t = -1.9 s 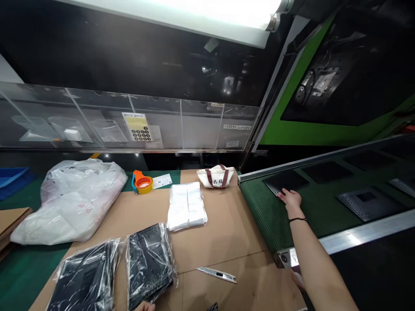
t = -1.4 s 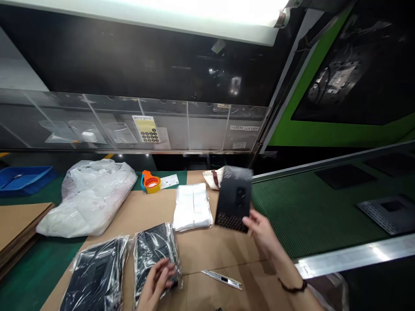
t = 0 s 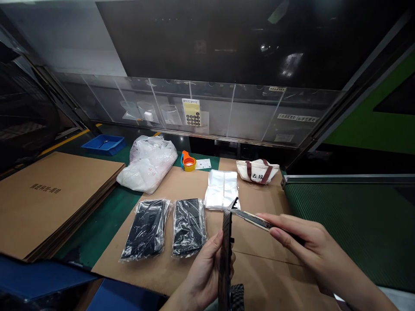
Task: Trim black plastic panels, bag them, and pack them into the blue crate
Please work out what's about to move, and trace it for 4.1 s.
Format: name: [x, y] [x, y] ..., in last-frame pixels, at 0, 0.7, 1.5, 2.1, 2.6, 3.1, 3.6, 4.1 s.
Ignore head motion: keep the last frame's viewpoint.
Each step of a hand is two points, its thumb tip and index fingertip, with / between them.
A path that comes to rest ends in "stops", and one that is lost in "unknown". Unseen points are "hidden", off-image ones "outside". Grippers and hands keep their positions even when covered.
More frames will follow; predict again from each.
black vented plastic panel: [226, 255] [227, 252] [228, 249] [228, 251] [221, 235] [220, 229] [243, 240] [244, 233]
silver utility knife: [254, 219] [255, 219] [254, 222] [253, 220] hidden hidden hidden [249, 258]
left hand: [226, 235]/[225, 239] [225, 235]/[223, 240] [224, 235]/[226, 238] [225, 235]/[228, 239] [201, 216]/[200, 209] [204, 227]/[196, 211] [199, 231]/[205, 221] [197, 221]/[209, 220]
right hand: [272, 236]/[260, 216] [280, 235]/[261, 213] [279, 237]/[261, 215] [277, 237]/[258, 217] [252, 240]/[248, 234] [259, 242]/[245, 242] [285, 234]/[276, 227] [292, 221]/[270, 216]

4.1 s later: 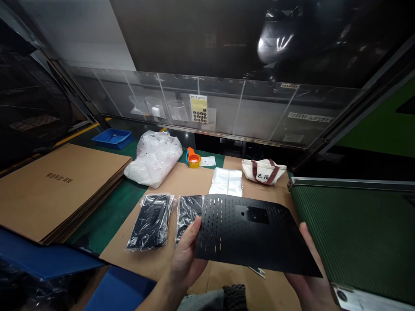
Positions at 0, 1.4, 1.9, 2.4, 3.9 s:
black vented plastic panel: [254, 234] [230, 214] [233, 214] [234, 216] [268, 228]
left hand: [202, 217]/[213, 217] [194, 220]/[184, 196] [195, 223]/[184, 199] [196, 225]/[186, 200] [216, 203]/[217, 202]
right hand: [300, 225]/[277, 218] [274, 237]/[275, 216] [270, 236]/[294, 216] [270, 237]/[283, 218] [278, 249]/[279, 246]

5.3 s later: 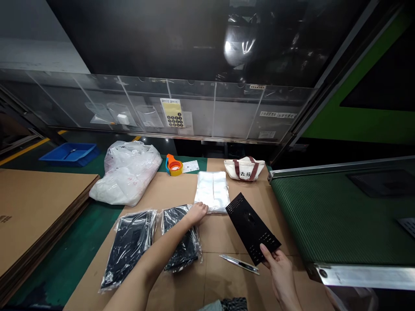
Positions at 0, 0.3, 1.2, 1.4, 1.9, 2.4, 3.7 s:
black vented plastic panel: [252, 227] [244, 224] [219, 218] [220, 217] [218, 220] [222, 230] [231, 210]
clear plastic bag: [212, 191] [212, 191] [213, 192] [212, 191] [213, 191] [213, 192] [234, 211]
left hand: [207, 212]/[206, 210] [208, 204]/[205, 203] [207, 196]/[206, 196] [207, 196]/[206, 196] [204, 194]/[202, 199] [207, 195]/[210, 196] [229, 247]/[232, 227]
right hand: [263, 245]/[262, 243] [253, 242]/[251, 241] [227, 234]/[225, 231] [227, 230]/[226, 228] [226, 235]/[225, 233] [244, 235]/[239, 234] [245, 247]/[240, 233]

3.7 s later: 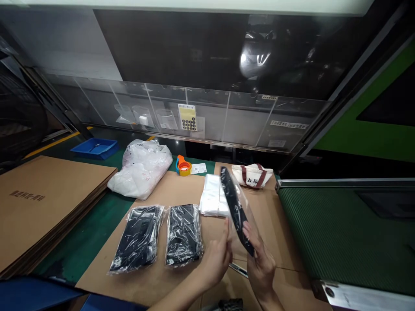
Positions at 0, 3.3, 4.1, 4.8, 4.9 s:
stack of bagged black panels: [184, 234] [188, 248] outside outside outside
left hand: [232, 245]/[235, 227] [184, 264]/[180, 237] outside outside outside
right hand: [247, 246]/[243, 233] [191, 255]/[193, 247] outside outside outside

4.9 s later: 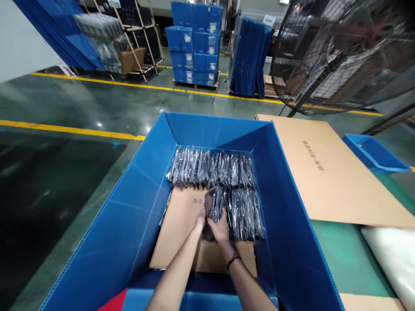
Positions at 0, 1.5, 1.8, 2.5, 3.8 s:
stack of bagged black panels: [216, 213] [221, 211] [230, 217] [257, 237] [257, 237]
left hand: [207, 205]/[208, 205] [220, 207]/[212, 199] unknown
right hand: [208, 219]/[223, 208] [213, 231]/[208, 232] [237, 277]/[232, 271] outside unknown

